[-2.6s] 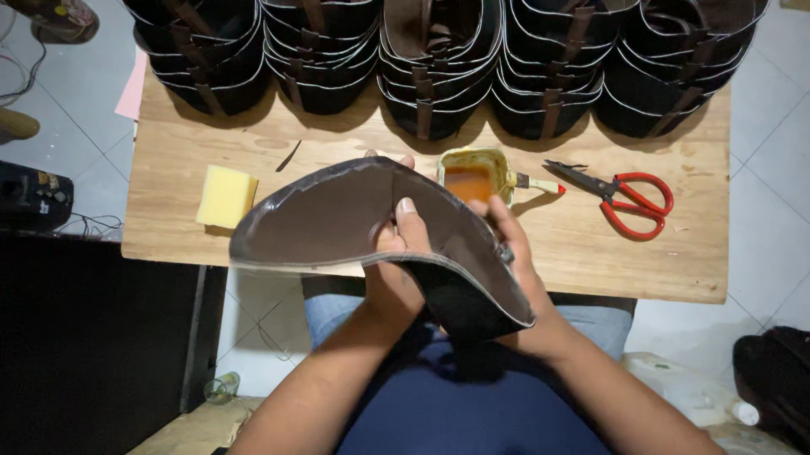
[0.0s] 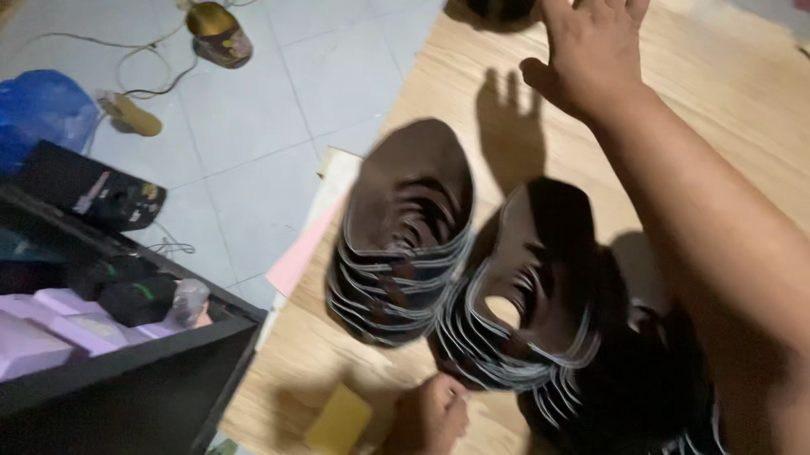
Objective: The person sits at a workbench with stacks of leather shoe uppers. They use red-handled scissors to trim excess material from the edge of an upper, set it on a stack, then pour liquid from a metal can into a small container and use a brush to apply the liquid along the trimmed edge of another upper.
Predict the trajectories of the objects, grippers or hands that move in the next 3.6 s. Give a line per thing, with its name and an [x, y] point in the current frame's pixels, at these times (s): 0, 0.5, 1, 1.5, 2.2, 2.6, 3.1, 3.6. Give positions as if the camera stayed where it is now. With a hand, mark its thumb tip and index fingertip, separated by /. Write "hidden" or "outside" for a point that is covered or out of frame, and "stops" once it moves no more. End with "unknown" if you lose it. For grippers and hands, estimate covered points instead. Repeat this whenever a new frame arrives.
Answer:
left hand: [462, 398]/[461, 399] [454, 451]/[448, 429] outside outside outside outside outside outside

